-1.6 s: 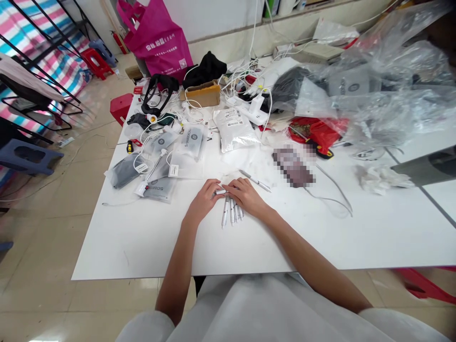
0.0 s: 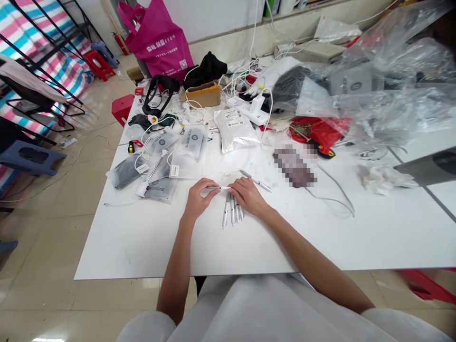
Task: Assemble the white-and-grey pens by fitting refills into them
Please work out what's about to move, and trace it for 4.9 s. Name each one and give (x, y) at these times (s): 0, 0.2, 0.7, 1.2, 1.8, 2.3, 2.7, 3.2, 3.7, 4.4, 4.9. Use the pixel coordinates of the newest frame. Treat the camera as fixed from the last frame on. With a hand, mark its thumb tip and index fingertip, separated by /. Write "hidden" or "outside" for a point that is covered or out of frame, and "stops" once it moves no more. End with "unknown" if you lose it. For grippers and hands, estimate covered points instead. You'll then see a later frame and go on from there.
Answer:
white-and-grey pen: (222, 188) (222, 188) (226, 185) (226, 184) (228, 186) (219, 192) (214, 193) (215, 197) (216, 216) (222, 224) (224, 224)
left hand: (220, 189)/(218, 186) (217, 186)/(215, 183) (218, 183)/(215, 178) (216, 181)/(217, 179) (217, 181)/(218, 177) (211, 179)/(216, 177) (211, 181)/(217, 179) (216, 183)/(221, 180) (233, 195)/(230, 190) (232, 197)/(238, 183) (234, 198)/(242, 186)
right hand: (230, 190)/(228, 191) (230, 189)/(227, 189) (232, 187)/(229, 185) (233, 187)/(230, 186) (230, 189)/(229, 188) (223, 209)/(220, 202) (218, 217)/(211, 211) (218, 220)/(212, 213) (231, 216)/(228, 209) (241, 204)/(237, 201) (241, 203)/(237, 196)

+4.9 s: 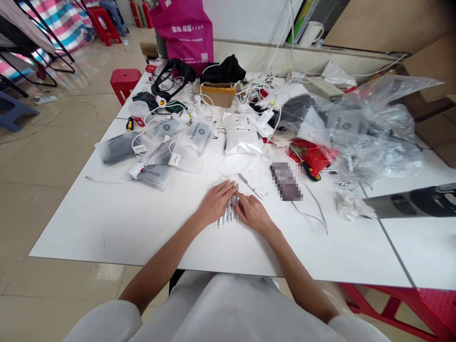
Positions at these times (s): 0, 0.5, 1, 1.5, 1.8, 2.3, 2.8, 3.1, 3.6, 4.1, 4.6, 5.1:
white-and-grey pen: (221, 219) (229, 209) stops
white-and-grey pen: (251, 187) (249, 186) (244, 179) (230, 188) (230, 186) stops
left hand: (228, 198)/(239, 188) (235, 201)/(241, 192) (233, 195)/(236, 182) (227, 183)/(226, 184) (231, 188)/(220, 181) (230, 184)/(224, 185) (230, 185)/(222, 188) (230, 186)/(225, 182) (228, 182)/(218, 187) (214, 173)/(213, 174) (218, 175)/(216, 177) (214, 172)/(212, 175)
right hand: (235, 203)/(232, 196) (249, 192)/(251, 187) (247, 183)/(246, 183) (236, 193)/(231, 191) (238, 192)/(232, 189) (237, 192)/(231, 185) (236, 192)/(231, 188) (236, 192)/(234, 191) (237, 192)/(235, 191) (240, 190)/(233, 182) (238, 190)/(233, 182) (237, 190)/(237, 185)

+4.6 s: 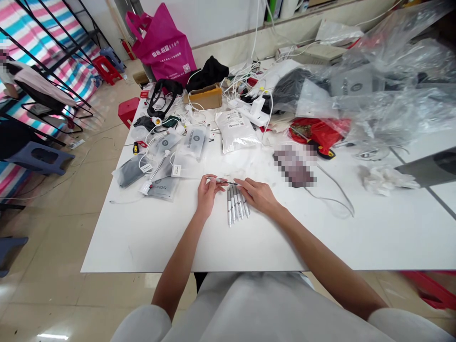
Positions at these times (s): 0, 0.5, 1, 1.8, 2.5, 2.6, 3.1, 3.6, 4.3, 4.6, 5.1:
white-and-grey pen: (233, 183) (234, 183) (235, 188) (237, 189) (235, 188) (236, 188) (236, 188) (236, 190) (236, 185) (240, 186) (268, 177)
left hand: (215, 177)/(216, 179) (212, 176)/(212, 178) (232, 189)/(229, 188) (234, 192)/(235, 188) (233, 191)/(234, 188) (233, 191)/(234, 188) (233, 192)/(233, 189) (233, 192)/(233, 189) (224, 184)/(223, 184) (226, 185)/(224, 184) (221, 181)/(223, 182)
right hand: (241, 188)/(235, 181) (239, 188)/(239, 183) (241, 189)/(237, 184) (242, 192)/(236, 188) (242, 191)/(235, 188) (241, 191)/(235, 187) (241, 192)/(235, 188) (241, 193)/(235, 189) (243, 188)/(237, 186) (243, 187)/(242, 185) (277, 160)/(273, 169)

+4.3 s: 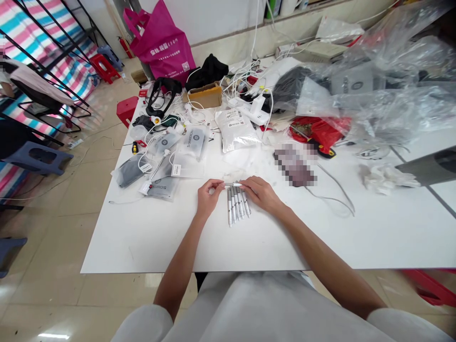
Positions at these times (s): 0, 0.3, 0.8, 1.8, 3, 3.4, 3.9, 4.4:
white-and-grey pen: (237, 184) (240, 186) (269, 177) (272, 176) (248, 197) stops
left hand: (225, 184)/(223, 183) (226, 185)/(224, 184) (222, 181)/(223, 182) (224, 183)/(226, 185) (233, 189)/(234, 187) (233, 191)/(234, 187) (234, 191)/(234, 187) (228, 184)/(229, 184)
right hand: (244, 188)/(238, 185) (243, 187)/(242, 185) (278, 159)/(274, 168) (290, 157)/(281, 173) (247, 191)/(241, 185) (244, 191)/(240, 184) (244, 191)/(240, 185) (249, 181)/(256, 185)

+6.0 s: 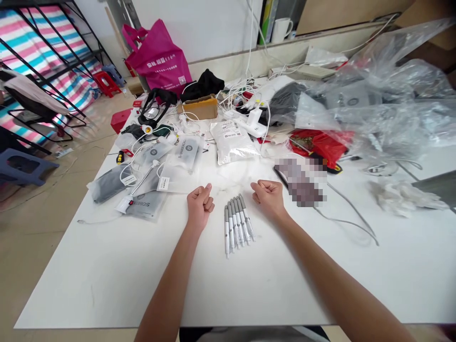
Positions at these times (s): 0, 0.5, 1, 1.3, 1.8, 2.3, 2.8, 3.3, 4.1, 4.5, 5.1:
white-and-grey pen: (227, 231) (227, 231) (226, 234) (216, 239) (213, 207) (227, 191) (238, 187) (231, 198) (238, 206) (241, 209) (240, 209)
left hand: (213, 185)/(197, 201) (226, 203)/(213, 212) (227, 212)/(222, 215) (226, 217)/(222, 217) (201, 185)/(201, 195) (211, 185)/(212, 187) (214, 188)/(216, 191) (216, 192)/(219, 181) (235, 210)/(230, 197) (231, 210)/(226, 206) (234, 214)/(230, 205)
right hand: (249, 185)/(270, 193) (250, 187)/(267, 194) (251, 188)/(267, 195) (250, 187)/(267, 195) (249, 185)/(267, 196) (236, 195)/(231, 195) (244, 191)/(239, 192) (231, 199)/(234, 201) (242, 210)/(246, 212) stops

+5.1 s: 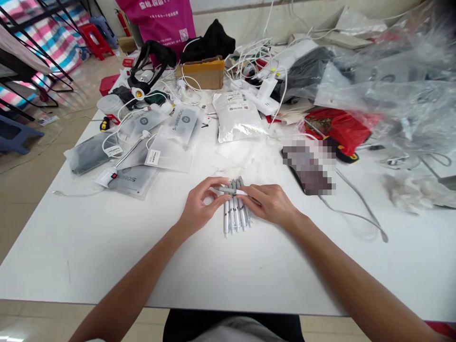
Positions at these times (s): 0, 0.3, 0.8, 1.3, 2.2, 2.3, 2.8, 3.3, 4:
left hand: (231, 196)/(227, 186) (227, 189)/(222, 198) (230, 198)/(233, 194) (226, 193)/(230, 190) (223, 189)/(225, 189) (223, 188)/(225, 189) (223, 189)/(225, 189) (229, 195)/(231, 190) (227, 193)/(228, 192)
right hand: (240, 196)/(241, 194) (240, 196)/(237, 191) (239, 197)/(237, 195) (241, 192)/(234, 186) (244, 188)/(239, 186) (244, 188)/(240, 186) (245, 188)/(241, 185) (242, 191)/(237, 189) (241, 194)/(234, 190)

